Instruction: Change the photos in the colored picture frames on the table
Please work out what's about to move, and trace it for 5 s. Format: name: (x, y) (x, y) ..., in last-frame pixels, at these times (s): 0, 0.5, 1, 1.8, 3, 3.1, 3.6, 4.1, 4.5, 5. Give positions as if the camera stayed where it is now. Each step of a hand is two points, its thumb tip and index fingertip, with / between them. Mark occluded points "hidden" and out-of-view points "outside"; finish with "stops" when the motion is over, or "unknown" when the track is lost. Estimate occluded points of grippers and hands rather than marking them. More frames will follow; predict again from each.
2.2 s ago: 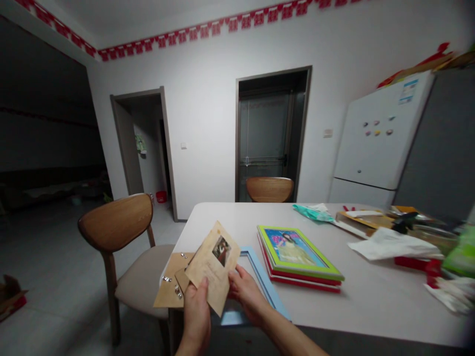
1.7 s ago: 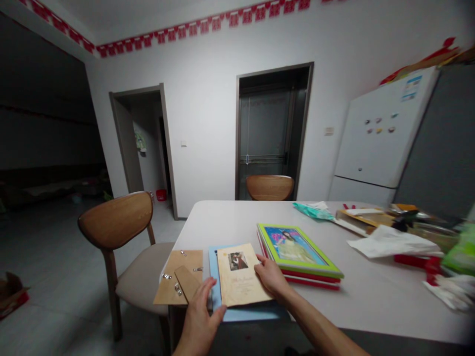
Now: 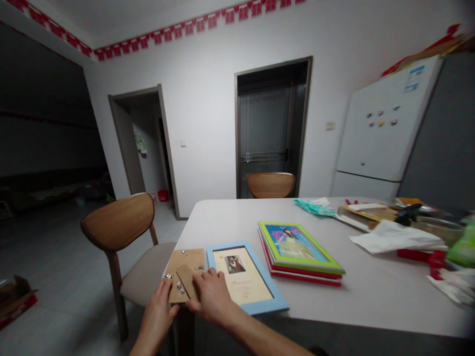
light blue picture frame: (243, 278) (243, 278) (232, 278) (229, 278) (231, 279) (230, 278) (230, 280) stops
brown backing board with stand: (186, 275) (210, 270) (231, 275) (223, 276) (229, 278) (228, 278) (227, 280) (229, 281) stops
left hand: (171, 303)/(172, 281) (212, 298)/(210, 277) (234, 317)/(235, 300) (227, 318)/(228, 303) (227, 318)/(227, 292) (227, 318)/(226, 290) (226, 319)/(226, 293) (228, 322)/(228, 294) stops
right hand: (190, 300)/(194, 281) (238, 285)/(229, 275) (250, 291)/(244, 286) (236, 315)/(227, 298) (245, 306)/(235, 288) (247, 282)/(241, 273) (247, 267)/(245, 270) (250, 268)/(248, 271) stops

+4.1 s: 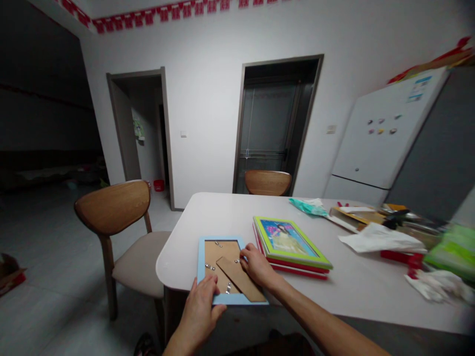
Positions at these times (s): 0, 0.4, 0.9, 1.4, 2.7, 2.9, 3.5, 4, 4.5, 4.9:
light blue picture frame: (228, 269) (229, 270) (229, 271) (227, 272) (229, 278) (229, 279) (230, 281) (221, 254) (216, 271) (220, 270)
brown backing board with stand: (227, 268) (228, 269) (228, 270) (226, 271) (226, 279) (225, 280) (229, 277) (216, 252) hidden hidden
left hand: (221, 307)/(222, 281) (221, 308)/(221, 281) (220, 308)/(221, 281) (218, 312)/(217, 282) (220, 319)/(223, 287) (222, 323)/(224, 290) (229, 332)/(237, 302) (223, 291)/(220, 282) (200, 296)/(199, 287) (200, 291)/(202, 291)
right hand: (243, 259)/(241, 261) (244, 261)/(241, 262) (245, 261)/(241, 260) (243, 264)/(242, 266) (218, 255)/(216, 258) (221, 249)/(221, 252) (232, 243)/(230, 243) (238, 256)/(235, 247) (237, 283)/(234, 266) (243, 281)/(240, 260)

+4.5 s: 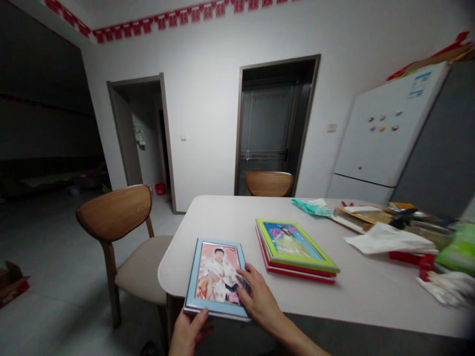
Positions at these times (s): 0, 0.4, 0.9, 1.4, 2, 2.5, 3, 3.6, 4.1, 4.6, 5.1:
light blue picture frame: (219, 277) (222, 277) (284, 230) (287, 235) (235, 222) (246, 234) (246, 234) (237, 221) (245, 252) (253, 292) (252, 293)
pink portrait photo with beige paper back: (219, 274) (223, 274) (285, 228) (288, 234) (236, 221) (237, 220) (239, 220) (236, 220) (245, 246) hidden hidden
stack of green and red picture frames: (292, 248) (292, 248) (292, 248) (299, 260) (238, 243) (239, 227) stops
left hand: (203, 304)/(201, 294) (202, 299)/(204, 299) (274, 245)/(274, 247) (274, 249)/(267, 241) (216, 229)/(214, 227) (252, 212)/(230, 183) (221, 208)/(231, 231) (226, 223)/(236, 245) (234, 250)/(231, 245) (259, 338)/(268, 313) (269, 331)/(273, 317)
right hand: (240, 289)/(237, 272) (247, 287)/(242, 265) (313, 239)/(306, 223) (313, 249)/(304, 241) (254, 226)/(254, 220) (254, 217)/(258, 182) (261, 213)/(259, 234) (240, 224)/(242, 232) (239, 254)/(238, 245) (272, 267)/(268, 253) (270, 279)/(261, 265)

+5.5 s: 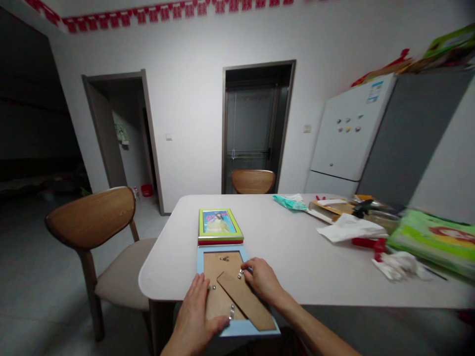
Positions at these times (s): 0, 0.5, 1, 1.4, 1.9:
left hand: (224, 319)/(209, 281) (218, 313)/(206, 281) (218, 349)/(209, 292) (219, 346)/(212, 289) (220, 331)/(213, 284)
right hand: (248, 271)/(242, 270) (207, 284)/(208, 284) (235, 313)/(222, 301) (233, 302)/(228, 304) (242, 291)/(232, 276)

